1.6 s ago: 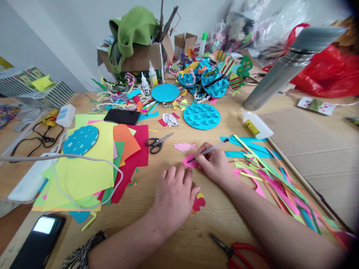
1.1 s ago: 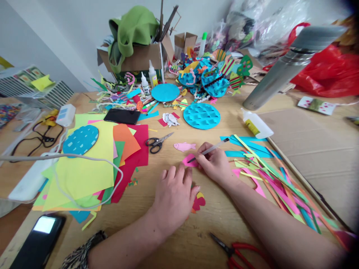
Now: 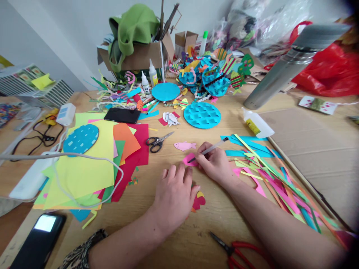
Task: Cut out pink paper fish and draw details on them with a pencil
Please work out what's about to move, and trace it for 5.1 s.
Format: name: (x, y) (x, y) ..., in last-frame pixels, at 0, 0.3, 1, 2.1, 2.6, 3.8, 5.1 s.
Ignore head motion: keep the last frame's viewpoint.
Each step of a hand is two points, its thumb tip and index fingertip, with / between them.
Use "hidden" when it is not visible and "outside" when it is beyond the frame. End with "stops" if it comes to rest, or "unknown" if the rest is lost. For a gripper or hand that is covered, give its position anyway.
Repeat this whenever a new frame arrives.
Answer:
right hand: (195, 155)/(197, 158) (195, 155)/(197, 158) (195, 155)/(198, 158) (198, 149)/(201, 154) (194, 150)/(199, 153) (193, 153)/(196, 156) (194, 153)/(197, 155)

